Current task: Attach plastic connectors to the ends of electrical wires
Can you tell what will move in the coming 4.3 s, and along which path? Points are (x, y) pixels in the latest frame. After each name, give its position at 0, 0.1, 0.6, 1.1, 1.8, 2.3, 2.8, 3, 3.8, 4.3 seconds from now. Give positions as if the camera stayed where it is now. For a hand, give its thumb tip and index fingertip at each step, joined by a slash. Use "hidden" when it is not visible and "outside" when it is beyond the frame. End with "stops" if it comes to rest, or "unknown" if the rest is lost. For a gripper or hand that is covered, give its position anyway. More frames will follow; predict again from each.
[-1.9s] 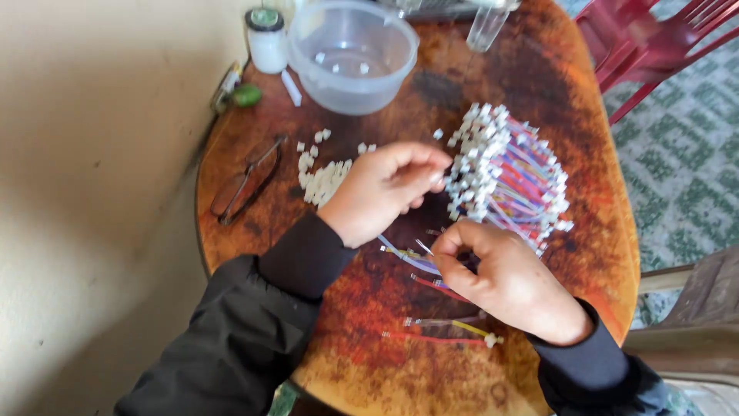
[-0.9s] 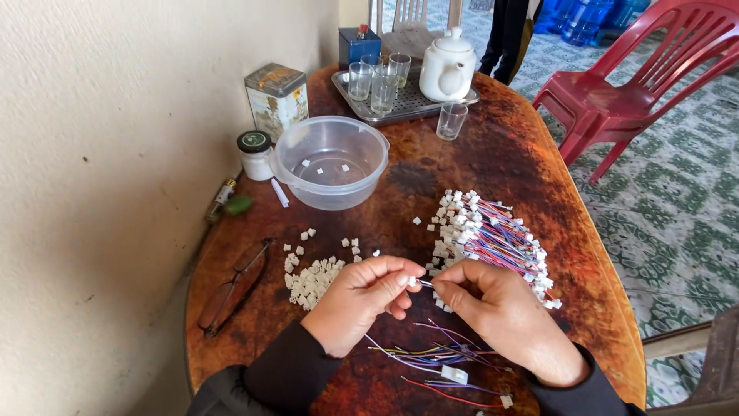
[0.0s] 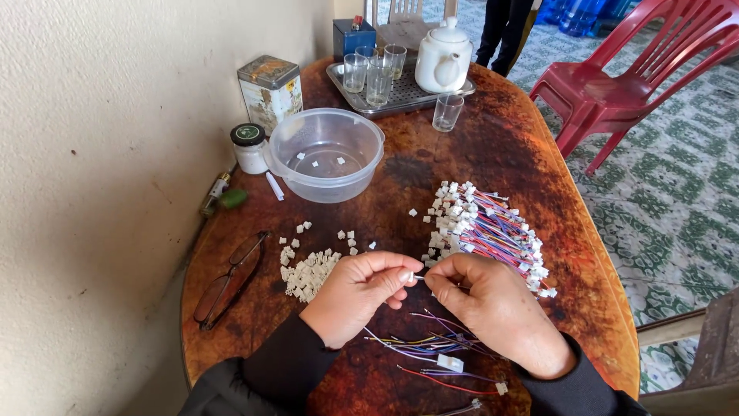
small white plastic connector: (410, 276) (409, 277) (457, 230) hidden hidden hidden hidden hidden hidden hidden
short white and dark wire pair: (420, 277) (418, 279) (468, 232) hidden hidden hidden hidden hidden hidden hidden
short blue and white wire pair: hidden hidden hidden hidden hidden hidden (480, 327) (467, 303) (443, 285) (428, 268)
left hand: (409, 276)/(421, 268) (409, 275)/(421, 269) (351, 236)/(361, 229) (334, 266)/(356, 267) (343, 273)/(345, 278) (408, 280)/(421, 270) (426, 285)/(441, 273) (438, 302)/(452, 284) (429, 277)/(433, 278) (403, 259)/(414, 245)
right hand: (432, 281)/(429, 290) (431, 282)/(429, 291) (477, 241)/(477, 239) (494, 239)/(494, 233) (485, 333)/(480, 326) (468, 380)/(478, 372) (500, 343)/(511, 351) (488, 320)/(496, 329) (454, 297)/(457, 282) (438, 280)/(435, 282)

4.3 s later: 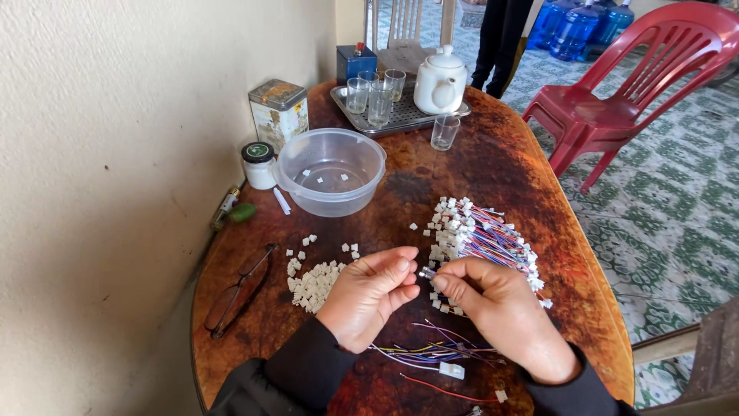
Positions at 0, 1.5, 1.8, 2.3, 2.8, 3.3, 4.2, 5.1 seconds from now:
small white plastic connector: hidden (414, 271) (416, 272) (419, 271) (418, 274) (423, 277) (476, 241) hidden
short blue and white wire pair: (428, 273) (428, 274) (429, 274) (431, 275) (430, 276) (432, 277) (485, 243) hidden
left hand: (405, 264)/(415, 252) (410, 272)/(415, 258) (412, 273)/(418, 261) (411, 273)/(418, 261) (413, 274)/(420, 262) (420, 278)/(424, 268) (346, 263)/(353, 268) (406, 263)/(409, 261)
right hand: (438, 284)/(434, 286) (435, 281)/(434, 294) (436, 283)/(436, 296) (437, 283)/(438, 296) (436, 285)/(440, 301) (435, 283)/(437, 299) (490, 250)/(491, 246) (424, 366)/(425, 349)

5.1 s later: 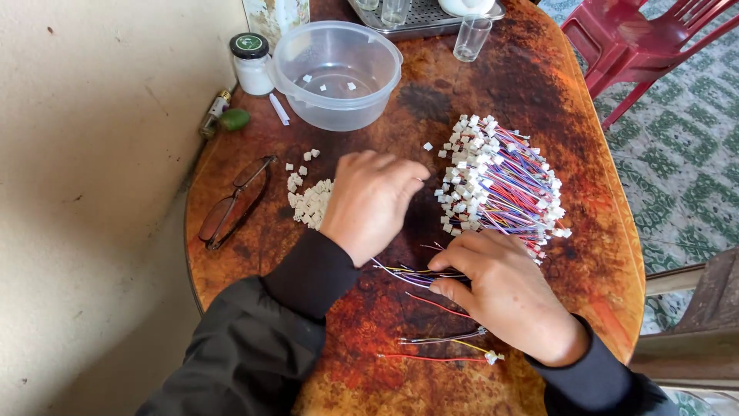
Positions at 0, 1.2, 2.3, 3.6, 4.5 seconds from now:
short thin wire pair: hidden (454, 225) (446, 197) (440, 201) (441, 208)
left hand: (421, 179)/(424, 177) (431, 212)/(442, 207) (414, 188)/(424, 177) (421, 192)/(429, 194) (429, 200)/(429, 204)
right hand: (431, 286)/(434, 270) (470, 238)/(470, 247) (460, 207)/(458, 211) (449, 207)/(451, 211) (448, 209)/(450, 215)

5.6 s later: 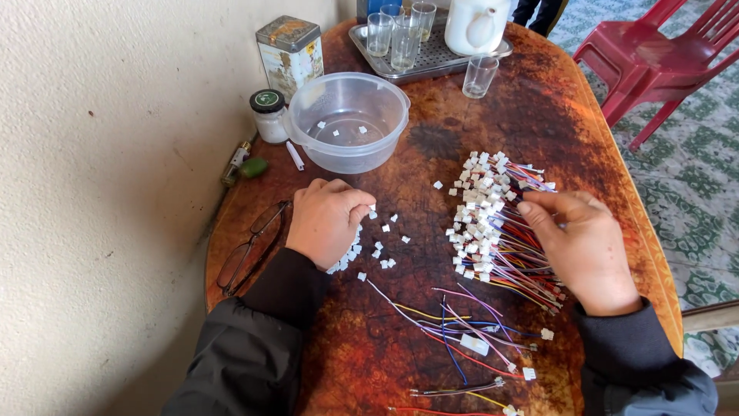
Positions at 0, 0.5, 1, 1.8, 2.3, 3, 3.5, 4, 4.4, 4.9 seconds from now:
small white plastic connector: hidden hidden hidden (437, 276) hidden hidden hidden hidden (427, 225) (435, 233)
short pink and white wire pair: hidden (482, 336) (480, 341) (493, 307) (474, 276) (454, 237) (451, 237) (443, 232) (452, 229) (447, 240)
left hand: (360, 205)/(372, 211) (371, 212)/(373, 224) (456, 273)/(454, 264) (442, 258)/(451, 278) (449, 262)/(448, 265) (441, 241)/(443, 242) (439, 233)/(442, 236) (439, 232)/(437, 233) (422, 230)/(434, 209) (430, 234)/(442, 223)
right hand: (526, 208)/(528, 198) (486, 331)/(480, 314) (498, 368)/(507, 364) (524, 337)/(541, 352) (498, 295)/(504, 302) (462, 248)/(458, 244) (471, 240)/(447, 256) (446, 237)/(446, 247) (463, 236)/(461, 243) (457, 243)/(460, 259)

